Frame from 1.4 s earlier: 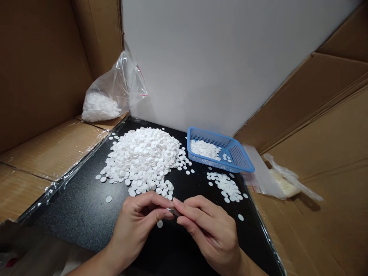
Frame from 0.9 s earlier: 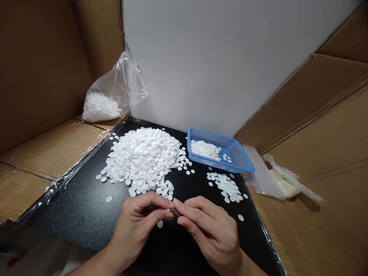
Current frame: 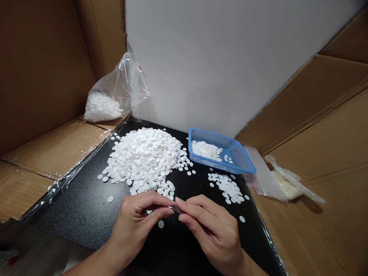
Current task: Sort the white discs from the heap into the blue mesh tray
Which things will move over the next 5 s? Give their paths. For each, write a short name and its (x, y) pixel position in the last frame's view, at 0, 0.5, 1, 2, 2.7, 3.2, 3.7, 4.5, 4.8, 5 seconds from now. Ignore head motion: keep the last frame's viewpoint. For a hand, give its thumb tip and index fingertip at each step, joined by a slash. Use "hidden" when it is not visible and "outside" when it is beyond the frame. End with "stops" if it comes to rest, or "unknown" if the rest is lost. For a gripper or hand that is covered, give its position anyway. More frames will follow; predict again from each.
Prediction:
metal thread snips: (178, 210) (177, 211) (176, 211) (184, 199) (202, 178) (206, 186) stops
white disc: (171, 207) (171, 208) (170, 208) (169, 209) (148, 221) (148, 223) (148, 223) (151, 228) stops
left hand: (171, 206)/(176, 208) (171, 207)/(175, 211) (170, 207)/(175, 208) (169, 208)/(173, 211) (147, 221)/(153, 228) (146, 208)/(149, 215) (149, 212)/(148, 221) (148, 218)/(150, 225) (150, 201)/(152, 207) (149, 205)/(150, 209)
right hand: (184, 213)/(173, 200) (184, 213)/(172, 201) (184, 214)/(173, 201) (190, 200)/(181, 192) (197, 173)/(198, 176) (164, 203)/(154, 207) (168, 210)/(167, 217) (164, 212)/(163, 217) (163, 202)/(164, 205) (165, 203)/(168, 209)

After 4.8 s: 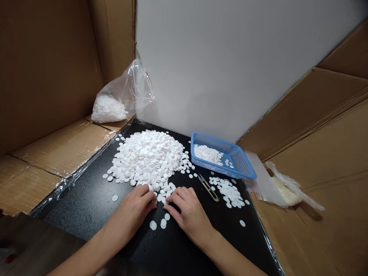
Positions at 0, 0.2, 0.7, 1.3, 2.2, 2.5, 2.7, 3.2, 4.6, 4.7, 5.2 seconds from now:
white disc: hidden hidden hidden hidden hidden hidden hidden hidden (152, 212) (160, 211) (165, 207)
left hand: (153, 200)/(155, 207) (153, 204)/(154, 208) (150, 206)/(153, 213) (151, 206)/(153, 210) (153, 203)/(155, 208) (149, 202)/(149, 209) (145, 202)/(147, 215) (135, 198)/(137, 204) (152, 204)/(150, 214) (159, 204)/(156, 214) (158, 194)/(161, 202)
right hand: (166, 202)/(167, 205) (168, 204)/(171, 209) (168, 204)/(167, 208) (163, 213)/(164, 216) (164, 214)/(161, 213) (168, 210)/(166, 214) (166, 213)/(164, 217) (166, 205)/(161, 207) (163, 213)/(162, 216) (161, 212)/(161, 211) (165, 204)/(170, 204)

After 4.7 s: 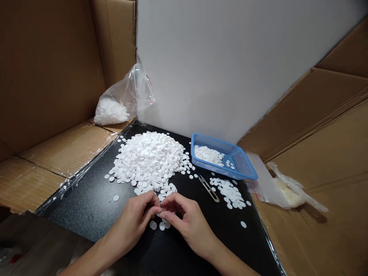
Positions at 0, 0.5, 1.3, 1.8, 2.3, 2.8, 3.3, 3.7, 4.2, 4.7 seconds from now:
metal thread snips: (209, 189) (209, 189) (209, 189) (204, 183) (207, 183) (212, 191) stops
white disc: (159, 211) (164, 207) (164, 206) (165, 204) (165, 210) (150, 217) stops
left hand: (159, 204)/(156, 214) (158, 194)/(161, 202) (166, 207)/(166, 209) (171, 204)/(168, 202) (169, 209)/(169, 209) (149, 210)/(155, 214) (150, 197)/(151, 203) (146, 196)/(152, 203) (141, 193)/(145, 200) (150, 200)/(149, 206)
right hand: (160, 212)/(161, 211) (164, 204)/(169, 204) (164, 205)/(168, 208) (203, 186)/(203, 184) (209, 186)/(206, 184) (169, 199)/(165, 199) (169, 204)/(169, 211) (177, 206)/(176, 212) (175, 207)/(173, 209) (177, 198)/(178, 208)

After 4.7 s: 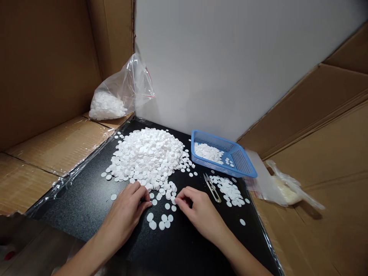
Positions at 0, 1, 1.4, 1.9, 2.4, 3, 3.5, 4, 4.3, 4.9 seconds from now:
left hand: (149, 199)/(148, 205) (147, 210)/(146, 218) (146, 197)/(152, 200) (146, 202)/(147, 210) (142, 206)/(150, 211) (151, 216)/(150, 226) (148, 220)/(152, 226) (136, 225)/(143, 234) (147, 222)/(136, 230) (118, 194)/(122, 195)
right hand: (177, 197)/(178, 207) (171, 202)/(165, 205) (160, 198)/(157, 201) (156, 205)/(151, 206) (157, 199)/(152, 203) (160, 206)/(160, 210) (154, 209)/(151, 212) (149, 215)/(154, 219) (151, 214)/(157, 219) (211, 186)/(212, 193)

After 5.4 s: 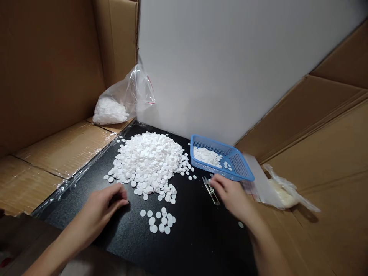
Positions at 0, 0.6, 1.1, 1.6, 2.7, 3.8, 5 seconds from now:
metal thread snips: (211, 191) (211, 191) (211, 191) (211, 191) (211, 191) (195, 184) (193, 189)
white disc: (136, 198) (157, 202) hidden hidden hidden hidden hidden
left hand: (130, 199)/(125, 205) (160, 200)/(161, 200) (163, 201)/(167, 201) (157, 206)/(160, 209) (158, 207)/(160, 210) (192, 184)/(191, 183) (194, 187)/(192, 191)
right hand: (210, 179)/(211, 190) (171, 200)/(168, 203) (172, 196)/(171, 201) (174, 203)/(169, 206) (179, 197)/(178, 203) (199, 188)/(188, 172) (198, 193)/(186, 178)

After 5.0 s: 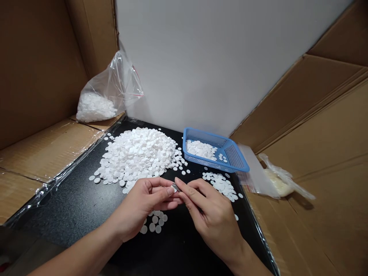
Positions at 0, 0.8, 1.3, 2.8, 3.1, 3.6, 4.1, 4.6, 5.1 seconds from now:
metal thread snips: (178, 189) (179, 192) (178, 190) hidden hidden hidden (206, 198) stops
white disc: (173, 189) (173, 194) (171, 193) (156, 189) (171, 197) hidden hidden hidden hidden
left hand: (180, 186)/(180, 190) (178, 194)/(178, 196) (178, 194)/(177, 193) (160, 186)/(161, 190) (173, 196)/(178, 175) (172, 188)/(171, 176) (130, 188)/(130, 194) (141, 196)/(141, 203) (145, 198)/(146, 204)
right hand: (185, 192)/(173, 176) (187, 195)/(172, 182) (187, 192)/(174, 178) (185, 182)/(186, 186) (179, 189)/(171, 195) (169, 188)/(164, 192) (211, 167)/(214, 177) (166, 201)/(164, 206) (171, 197)/(171, 202)

